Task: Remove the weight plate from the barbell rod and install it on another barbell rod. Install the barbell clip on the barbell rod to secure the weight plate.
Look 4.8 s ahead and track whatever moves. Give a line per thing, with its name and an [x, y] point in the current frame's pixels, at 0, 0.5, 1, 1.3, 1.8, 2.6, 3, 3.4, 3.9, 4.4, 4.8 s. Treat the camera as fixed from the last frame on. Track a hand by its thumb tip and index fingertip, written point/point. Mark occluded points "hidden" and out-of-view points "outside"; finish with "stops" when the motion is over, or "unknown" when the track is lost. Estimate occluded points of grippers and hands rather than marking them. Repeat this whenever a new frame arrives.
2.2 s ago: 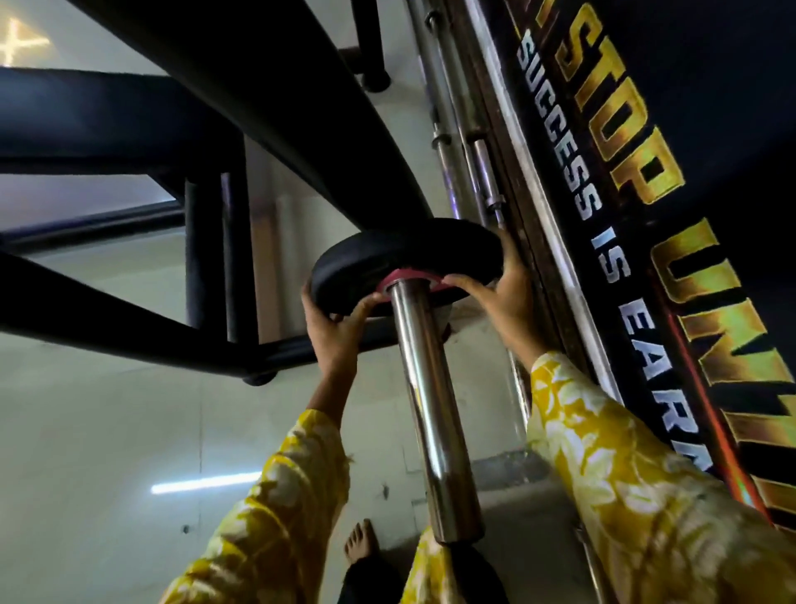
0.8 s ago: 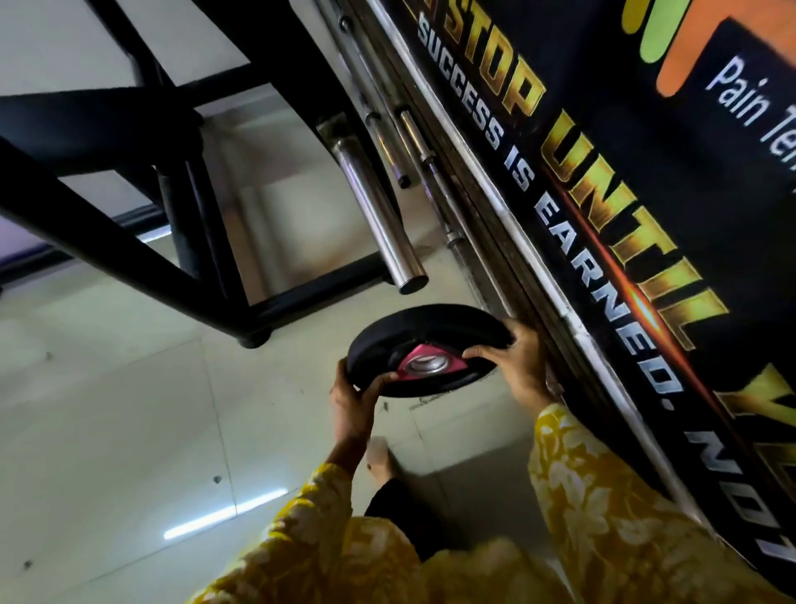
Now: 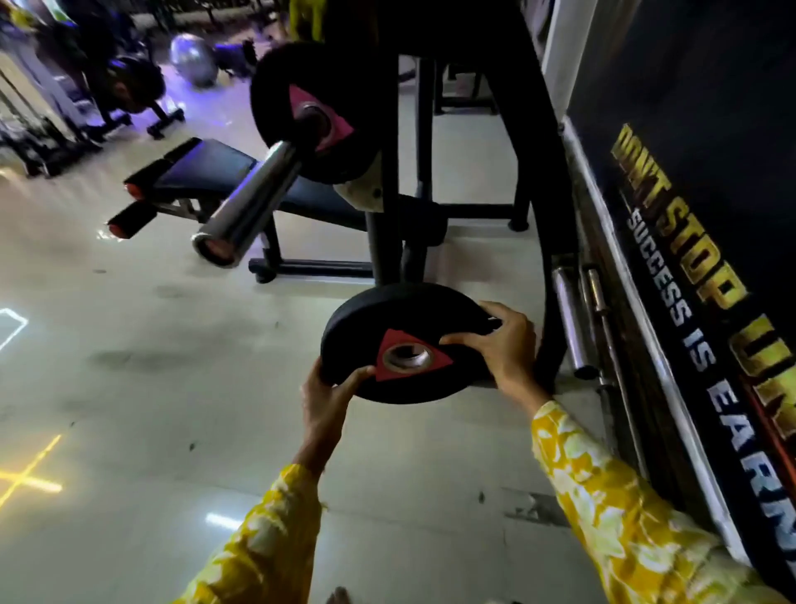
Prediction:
black weight plate with red triangle: [408, 346] [277, 297] [278, 247] [281, 219] [287, 182] [321, 122] [314, 128] [326, 131] [327, 133] [328, 129] [324, 121]
yellow barbell clip: [307, 17] [307, 17] [307, 17] [307, 17] [307, 17] [307, 17] [307, 17] [306, 7] outside [196, 13] [175, 163]
left hand: [373, 369]/[354, 353] [196, 335]/[179, 317] [170, 276]/[163, 252] [176, 232]/[173, 217] [214, 151]/[168, 102] [275, 97]/[246, 57] [215, 23]/[214, 18] outside/[316, 12] outside [185, 4]/[190, 12] [136, 147]/[181, 162]
right hand: [437, 336]/[463, 312] [261, 291]/[288, 255] [255, 243]/[290, 209] [255, 198]/[284, 179] [261, 156]/[260, 103] [311, 99]/[313, 56] [280, 50]/[303, 25] [264, 46]/[287, 29] [267, 49]/[294, 31] [281, 48]/[307, 35] [283, 165]/[297, 166]

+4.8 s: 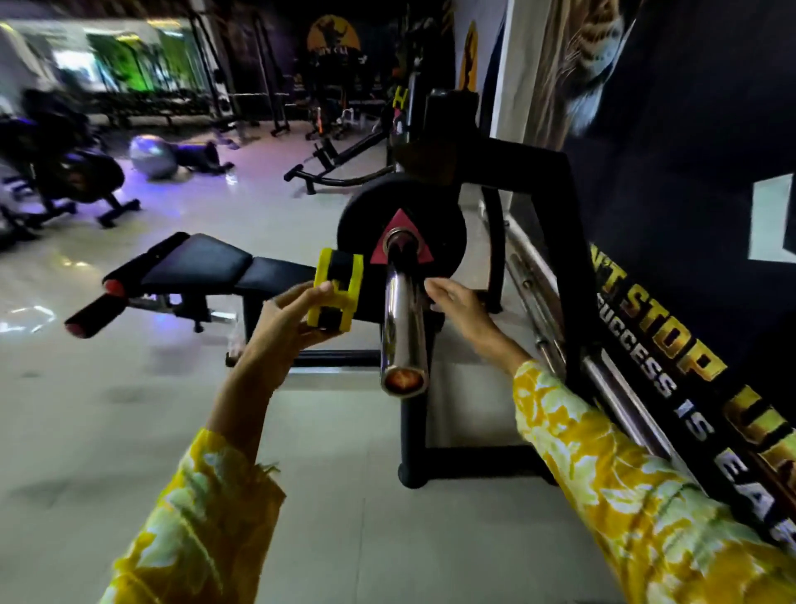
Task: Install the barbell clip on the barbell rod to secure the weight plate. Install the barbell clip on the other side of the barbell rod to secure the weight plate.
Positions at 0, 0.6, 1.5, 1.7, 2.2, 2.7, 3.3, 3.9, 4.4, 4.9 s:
yellow barbell clip: [336, 290] [406, 386] [399, 291] [401, 260] [405, 246] [403, 248] [402, 251] [402, 251] [403, 249] hidden
left hand: [336, 282]/[339, 289] [425, 435]/[379, 336] [374, 302]/[375, 299] [378, 267]/[379, 267] [397, 228]/[396, 244] [396, 231]/[398, 256] [389, 240]/[400, 262] [386, 239]/[395, 268] [310, 358]/[289, 341] [41, 482]/[8, 465]
right hand: [424, 287]/[423, 285] [424, 380]/[417, 362] [425, 308]/[424, 307] [438, 260]/[423, 279] [418, 223]/[423, 252] [448, 235]/[414, 267] [429, 243]/[419, 263] [428, 245]/[420, 258] [384, 373]/[393, 362] [82, 459]/[109, 429]

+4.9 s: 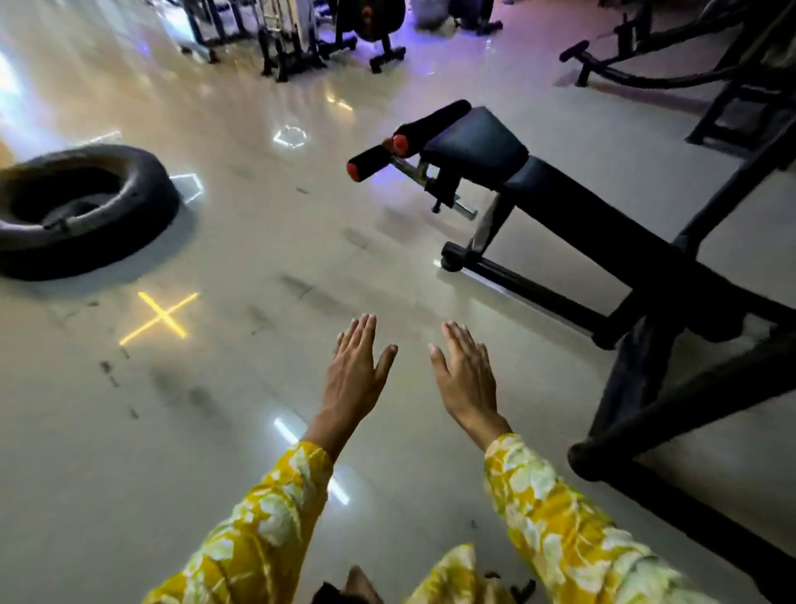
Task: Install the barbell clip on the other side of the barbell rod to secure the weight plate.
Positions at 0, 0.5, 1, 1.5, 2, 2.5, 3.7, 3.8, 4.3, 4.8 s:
left hand: [392, 343]/[369, 311] [270, 265]/[254, 245] [229, 159]/[219, 148] [235, 94]/[233, 88] [291, 54]/[292, 50] [347, 24]/[351, 22] [526, 5]/[534, 7] [540, 5]/[548, 7] outside/[641, 0] outside
right hand: [431, 343]/[444, 319] [294, 263]/[303, 244] [245, 159]/[253, 150] [249, 96]/[260, 91] [304, 58]/[312, 56] [354, 31]/[362, 31] [527, 9]/[536, 12] [541, 9]/[549, 12] [625, 11]/[634, 13] [730, 5]/[741, 5]

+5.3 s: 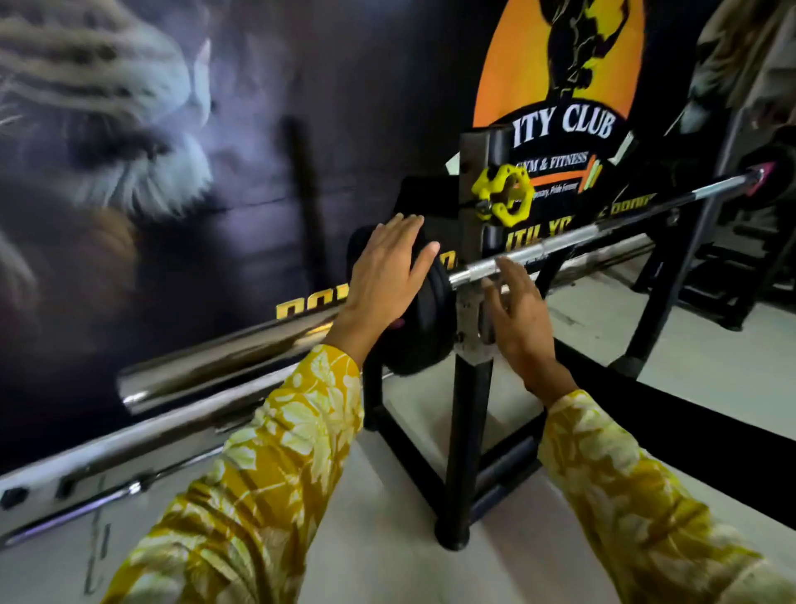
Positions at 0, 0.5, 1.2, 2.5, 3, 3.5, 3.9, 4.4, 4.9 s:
yellow barbell clip: [502, 194] [505, 195] [514, 197] [119, 419] [84, 386] [124, 380] [229, 344] [340, 306] [355, 300]
left hand: [435, 245]/[416, 225] [435, 237]/[433, 234] [439, 222]/[437, 230] [68, 421]/[110, 391] [63, 384]/[98, 349] [94, 374]/[150, 340] [219, 343]/[247, 326] [337, 300]/[356, 282] [337, 289]/[348, 289]
right hand: [484, 279]/[496, 260] [538, 196]/[509, 202] [539, 198]/[520, 198] [110, 428]/[175, 403] [63, 413]/[147, 388] [115, 411]/[182, 390] [216, 379]/[254, 362] [335, 292]/[356, 326] [375, 315]/[356, 320]

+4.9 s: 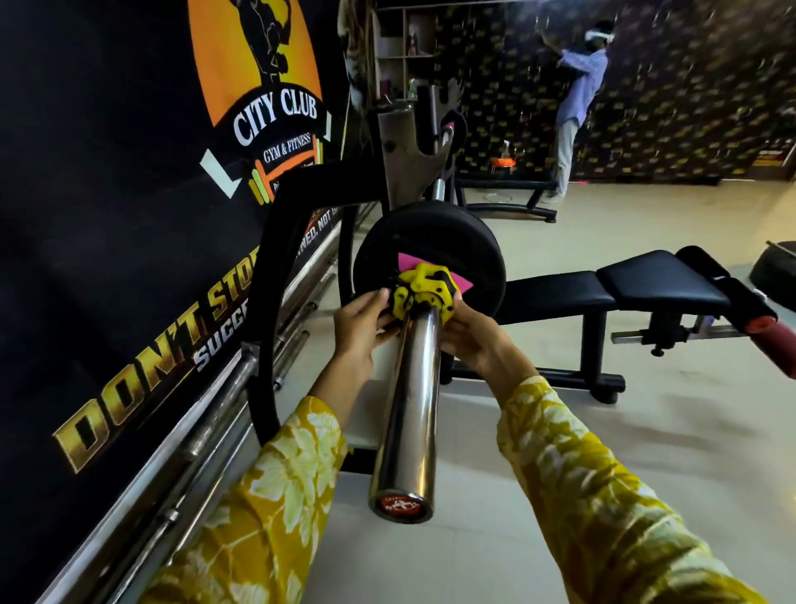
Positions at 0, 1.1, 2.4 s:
left hand: [387, 296]/[391, 292] [433, 248]/[416, 275] [399, 279]/[407, 301]

